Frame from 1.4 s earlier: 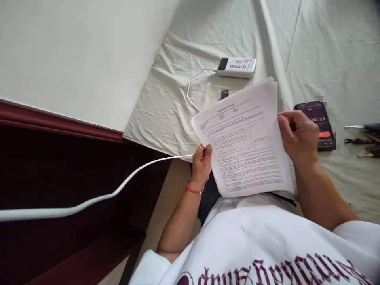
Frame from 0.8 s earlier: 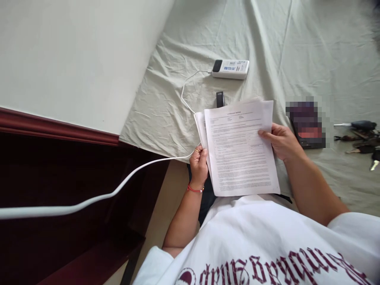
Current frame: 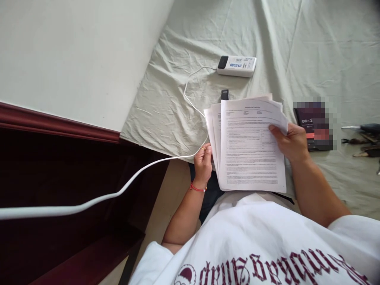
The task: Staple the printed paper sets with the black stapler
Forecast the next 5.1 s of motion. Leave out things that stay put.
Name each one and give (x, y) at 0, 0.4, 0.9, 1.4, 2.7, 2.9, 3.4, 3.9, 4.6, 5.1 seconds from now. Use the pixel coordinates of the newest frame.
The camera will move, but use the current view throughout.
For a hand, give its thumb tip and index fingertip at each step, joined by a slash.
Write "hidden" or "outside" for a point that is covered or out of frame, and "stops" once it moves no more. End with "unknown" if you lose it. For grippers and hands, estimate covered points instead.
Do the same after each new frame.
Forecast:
left hand: (210, 146)/(214, 145) (216, 146)/(213, 150) (208, 147)/(205, 139) (214, 149)/(210, 144) (214, 149)/(213, 153) (214, 149)/(210, 150) (212, 150)/(213, 145) (216, 151)/(214, 148) (215, 150)/(215, 148) (216, 150)/(213, 151)
right hand: (271, 127)/(268, 129) (273, 126)/(273, 129) (274, 126)/(273, 130) (273, 126)/(273, 129) (275, 125)/(274, 126) (279, 124)/(278, 122) (273, 126)/(273, 127) (273, 125)/(275, 126) (276, 126)/(279, 127) (279, 120)/(282, 120)

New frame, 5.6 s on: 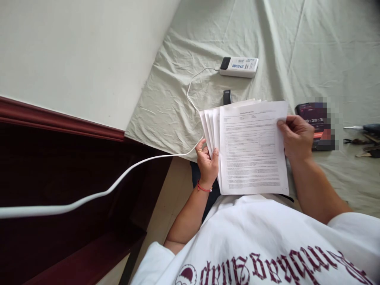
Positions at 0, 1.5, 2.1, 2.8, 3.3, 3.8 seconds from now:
stack of printed papers: (250, 148) (244, 155) (302, 55) (318, 115) (291, 97) (249, 152)
left hand: (217, 148)/(205, 140) (232, 174)/(232, 160) (242, 133)/(236, 121) (243, 156)/(237, 143) unknown
right hand: (277, 122)/(279, 121) (262, 149)/(255, 139) (304, 108)/(314, 72) (275, 132)/(273, 114) (271, 142)/(270, 118) (265, 156)/(258, 150)

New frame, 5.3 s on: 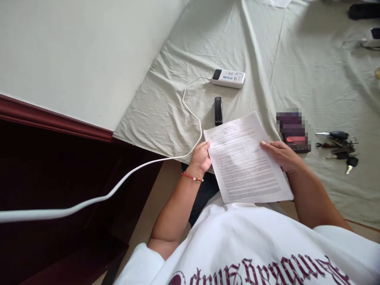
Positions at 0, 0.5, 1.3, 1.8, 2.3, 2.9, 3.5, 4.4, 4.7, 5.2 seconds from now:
stack of printed papers: (246, 161) (245, 158) (248, 161) (246, 154) (242, 156) (239, 155) (241, 155) (236, 160) (236, 151) (227, 137)
left hand: (214, 140)/(213, 142) (218, 134)/(214, 136) (217, 141)/(213, 142) (219, 136)/(216, 139) (217, 136)/(214, 140) (216, 136)/(217, 141) (216, 135)/(218, 139) (214, 141)/(215, 149) (204, 140)/(208, 144) (198, 139)/(205, 142)
right hand: (258, 143)/(258, 153) (258, 141)/(258, 148) (258, 141)/(260, 148) (260, 140)/(259, 146) (225, 100)/(226, 87) (198, 97)/(199, 93) (199, 97)/(202, 101) (238, 89)/(236, 90) (260, 115)/(257, 116) (249, 133)/(249, 128)

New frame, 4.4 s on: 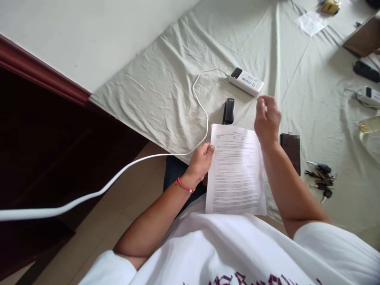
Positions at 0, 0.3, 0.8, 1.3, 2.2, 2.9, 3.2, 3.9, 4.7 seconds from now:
stack of printed papers: (236, 169) (239, 161) (234, 144) (232, 140) (234, 136) (242, 136) (241, 136) (237, 140) (239, 139)
left hand: (219, 144)/(216, 152) (212, 140)/(212, 146) (205, 137)/(210, 143) (211, 142)/(214, 139) (207, 143)/(206, 140) (207, 143)/(205, 135) (206, 143)/(209, 143) (208, 144)/(208, 145) (207, 145)/(198, 136)
right hand: (261, 98)/(255, 98) (273, 131)/(265, 131) (257, 146)/(256, 141) (256, 146)/(257, 140) (257, 144)/(259, 142) (268, 142)/(269, 149) (266, 143)/(271, 154) (265, 143)/(265, 144) (266, 143)/(267, 144)

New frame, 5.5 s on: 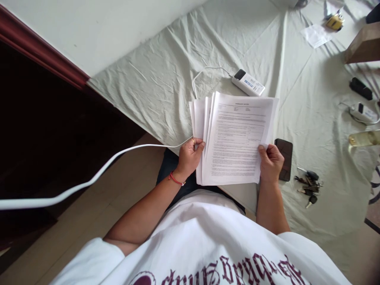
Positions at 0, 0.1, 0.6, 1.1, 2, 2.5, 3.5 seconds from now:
stack of printed papers: (234, 140) (234, 140) (235, 140) (236, 139) (236, 139) (237, 140) (229, 146)
left hand: (204, 142)/(203, 143) (204, 143)/(202, 144) (203, 140)/(198, 144) (202, 140)/(198, 143) (203, 140)/(200, 140) (204, 142)/(200, 140) (203, 141)/(204, 132)
right hand: (260, 146)/(260, 147) (260, 146)/(261, 146) (260, 146)/(261, 146) (262, 145)/(264, 147) (262, 145)/(263, 148) (265, 145)/(264, 149) (252, 148)/(256, 139)

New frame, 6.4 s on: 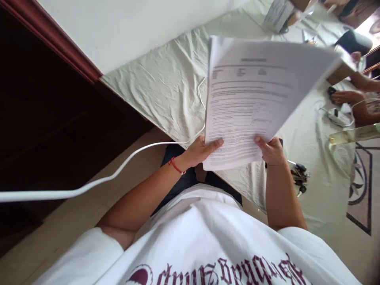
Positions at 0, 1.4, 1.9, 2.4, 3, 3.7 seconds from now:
stack of printed papers: (249, 103) (233, 161) (233, 157) (230, 154) (232, 158) (231, 160)
left hand: (223, 143)/(228, 142) (218, 134)/(213, 141) (217, 137)/(213, 143) (214, 139)/(211, 144) (216, 138)/(217, 144) (215, 138)/(217, 146)
right hand: (253, 139)/(251, 134) (250, 148)/(249, 154) (253, 145)/(252, 152) (242, 103)/(244, 95) (216, 100)/(217, 100) (219, 101)/(216, 102)

